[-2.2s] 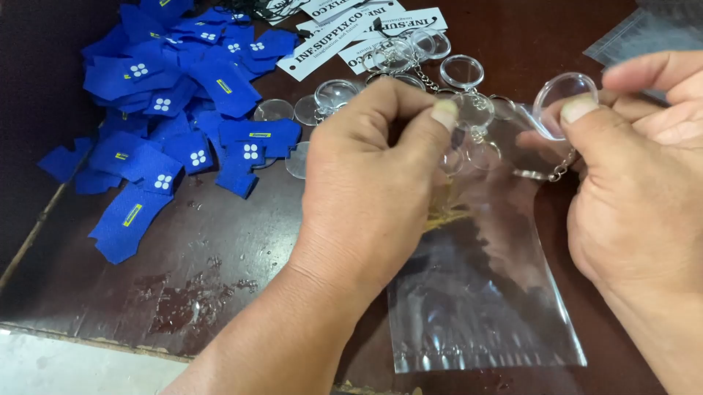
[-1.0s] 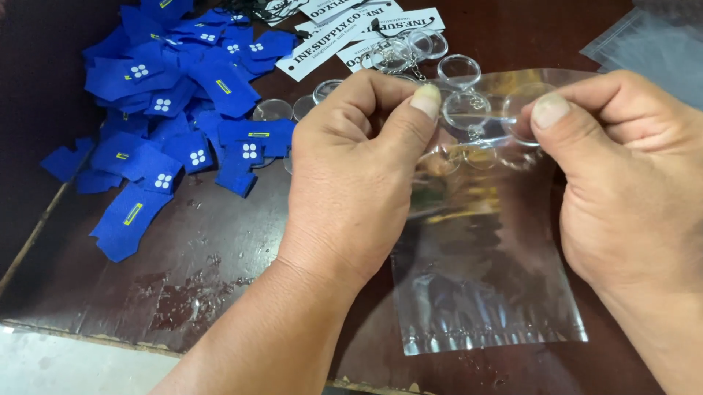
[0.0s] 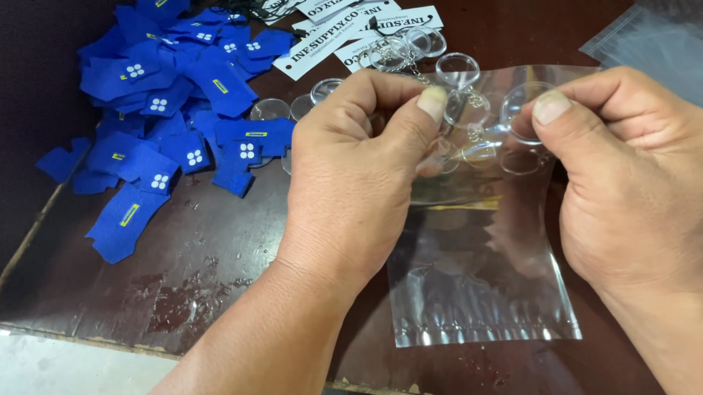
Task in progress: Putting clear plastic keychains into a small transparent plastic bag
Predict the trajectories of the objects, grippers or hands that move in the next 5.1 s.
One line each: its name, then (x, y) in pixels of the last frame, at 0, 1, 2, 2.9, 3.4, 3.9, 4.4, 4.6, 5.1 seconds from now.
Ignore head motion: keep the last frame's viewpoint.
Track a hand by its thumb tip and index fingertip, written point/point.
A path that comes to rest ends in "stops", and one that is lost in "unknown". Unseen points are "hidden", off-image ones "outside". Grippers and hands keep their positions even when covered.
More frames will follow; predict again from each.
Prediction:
small transparent plastic bag: (485, 206) (467, 254) (468, 252) (472, 253) (475, 243) (486, 243) (490, 248) (493, 248) (482, 250)
clear round plastic keychain: (528, 121) (529, 94) (557, 107) (546, 109) (542, 106) (526, 117) (557, 104) (559, 100) (578, 87)
left hand: (436, 98)/(439, 109) (458, 124)/(458, 143) (456, 128)/(455, 147) (455, 129)/(461, 145) (447, 118)/(454, 132) (450, 121)/(457, 135) (452, 126)/(459, 142) (453, 129)/(460, 143) (454, 133)/(460, 145)
right hand: (542, 98)/(531, 125) (529, 111)/(528, 91) (561, 85)/(581, 76) (551, 84)/(572, 91) (541, 92)/(565, 86) (526, 107)/(540, 105) (550, 99)/(580, 89) (561, 91)/(582, 93) (586, 82)/(602, 84)

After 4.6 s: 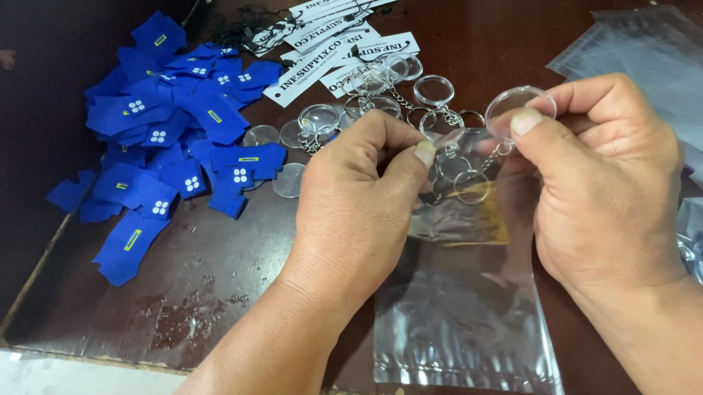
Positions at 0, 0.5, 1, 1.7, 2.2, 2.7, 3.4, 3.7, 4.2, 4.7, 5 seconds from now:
small transparent plastic bag: (464, 258) (455, 260) (450, 264) (447, 267) (449, 270) (447, 269) (453, 267) stops
clear round plastic keychain: (516, 121) (532, 108) (470, 152) (472, 145) (470, 151) (508, 131) (470, 154) (496, 130) (510, 122) (473, 159) (491, 147)
right hand: (517, 113)/(534, 115) (539, 104)/(552, 105) (484, 138)/(485, 146) (490, 130)/(495, 131) (487, 136)/(490, 137) (526, 107)/(527, 115) (485, 130)/(486, 138) (514, 111)/(517, 116) (527, 111)/(527, 104) (480, 137)/(472, 116) (501, 122)/(501, 91)

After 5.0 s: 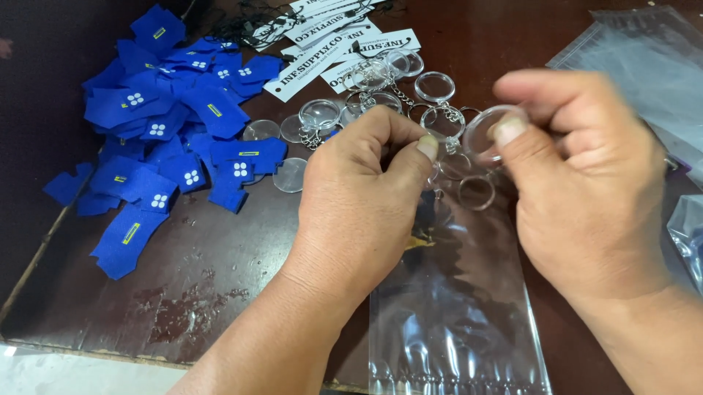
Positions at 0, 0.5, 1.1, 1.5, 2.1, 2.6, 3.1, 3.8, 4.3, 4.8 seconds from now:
small transparent plastic bag: (456, 261) (454, 255) (468, 244) (457, 252) (448, 258) (447, 263) (446, 265) (449, 264) (445, 269) (446, 271)
clear round plastic keychain: (493, 143) (488, 125) (483, 146) (480, 149) (506, 123) (502, 114) (466, 142) (481, 119) (463, 148) (465, 145)
left hand: (426, 146)/(431, 164) (419, 132)/(421, 155) (426, 135)/(423, 161) (422, 138)/(425, 156) (425, 143)/(430, 164) stops
right hand: (503, 118)/(504, 87) (501, 119)/(492, 101) (481, 122)/(488, 134) (483, 131)/(486, 138) (510, 120)/(517, 105) (513, 119)/(516, 97) (493, 139)/(475, 134) (502, 133)/(490, 115) (494, 145)/(468, 145) (493, 143)/(473, 140)

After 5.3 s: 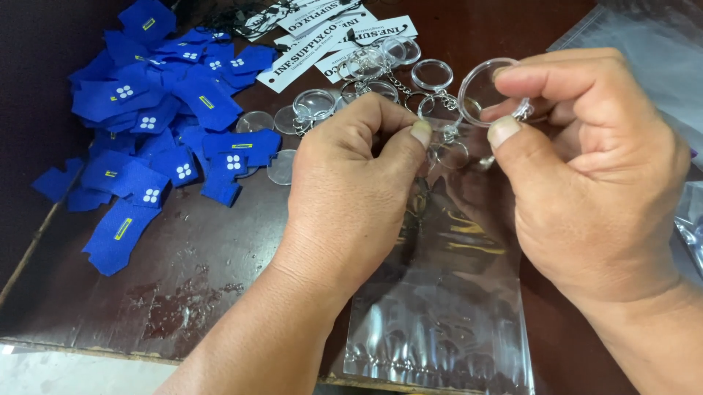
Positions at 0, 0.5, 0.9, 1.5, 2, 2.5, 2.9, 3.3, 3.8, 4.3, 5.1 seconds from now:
small transparent plastic bag: (443, 258) (443, 260) (446, 262) (446, 258) (446, 260) (444, 250) (445, 251) (446, 252) (444, 252) (447, 259) (465, 257)
clear round plastic keychain: (494, 98) (485, 116) (473, 129) (480, 122) (465, 143) (469, 128) (476, 127) (476, 125) (466, 135) (466, 145) (494, 135)
right hand: (503, 117)/(506, 85) (492, 122)/(490, 105) (492, 131)/(483, 124) (491, 120)/(493, 104) (484, 134)/(479, 126) (483, 131)/(482, 109) (485, 131)/(492, 111) (491, 129)/(489, 106) (484, 133)/(479, 119) (481, 142)/(495, 131) (498, 112)/(505, 104)

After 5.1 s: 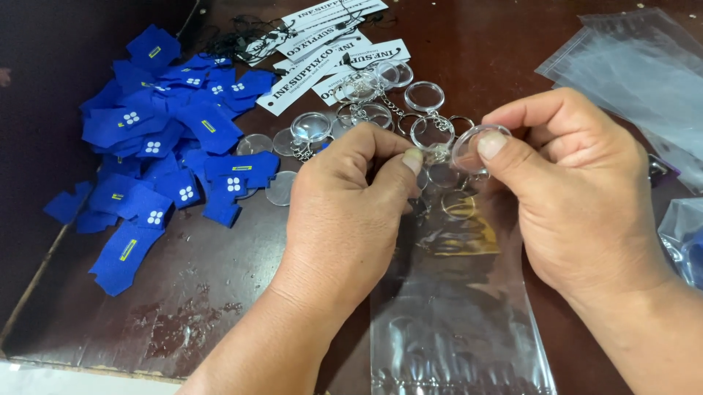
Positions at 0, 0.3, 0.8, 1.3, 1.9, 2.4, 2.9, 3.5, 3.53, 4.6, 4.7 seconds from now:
small transparent plastic bag: (453, 274) (453, 274) (440, 280) (439, 283) (435, 284) (439, 282) (439, 279) (440, 270) (441, 270) (452, 250) (426, 273)
clear round plastic keychain: (479, 156) (489, 150) (501, 129) (487, 141) (492, 135) (483, 146) (488, 139) (509, 134) (509, 135) (471, 155) (458, 175)
left hand: (410, 159)/(418, 172) (410, 159)/(418, 175) (421, 163)/(422, 178) (423, 166)/(427, 171) (425, 165)/(419, 185) (425, 162)/(413, 189) (421, 165)/(423, 173) (409, 156)/(409, 175) stops
right hand: (482, 134)/(488, 127) (490, 125)/(502, 121) (501, 119)/(512, 93) (489, 132)/(505, 118) (488, 122)/(524, 107) (490, 126)/(513, 113) (494, 125)/(516, 106) (519, 120)/(549, 111) (516, 124)/(545, 116) (470, 146)/(477, 155) (433, 178)/(444, 190)

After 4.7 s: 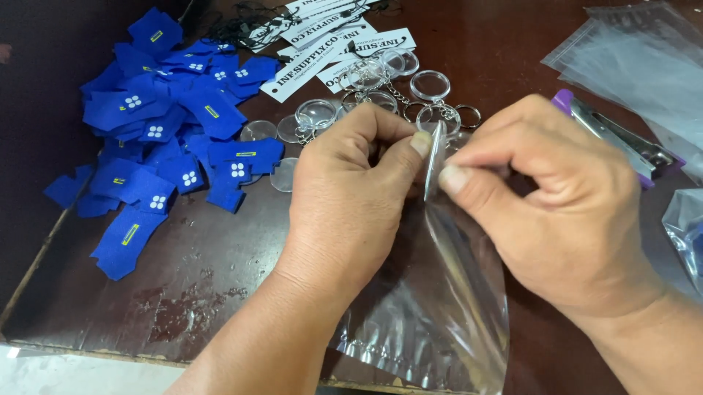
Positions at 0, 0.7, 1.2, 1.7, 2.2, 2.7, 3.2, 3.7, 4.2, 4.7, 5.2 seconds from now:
small transparent plastic bag: (434, 258) (463, 227) (460, 232) (462, 243) (450, 255) (447, 250) (447, 251) (448, 249) (450, 246) (450, 242) (455, 231)
clear round plastic keychain: (468, 159) (488, 141) (486, 139) (510, 108) (502, 68) (464, 112) (485, 79) (461, 115) (470, 133) (499, 252) (499, 252)
left hand: (422, 139)/(420, 156) (432, 132)/(426, 139) (426, 137)/(419, 159) (428, 138)/(410, 176) (432, 152)/(432, 169) (424, 140)/(427, 157) (423, 140)/(424, 161) (423, 140)/(425, 157) (417, 140)/(422, 158) (417, 137)/(420, 156) (411, 131)/(417, 149)
right hand: (443, 162)/(454, 174) (489, 117)/(501, 147) (488, 119)/(492, 134) (572, 84)/(517, 101) (516, 139)/(517, 63) (504, 148)/(478, 110) (516, 165)/(500, 82) (496, 164)/(476, 113) (498, 150)/(502, 117) (488, 140)/(484, 129) (488, 242)/(484, 196)

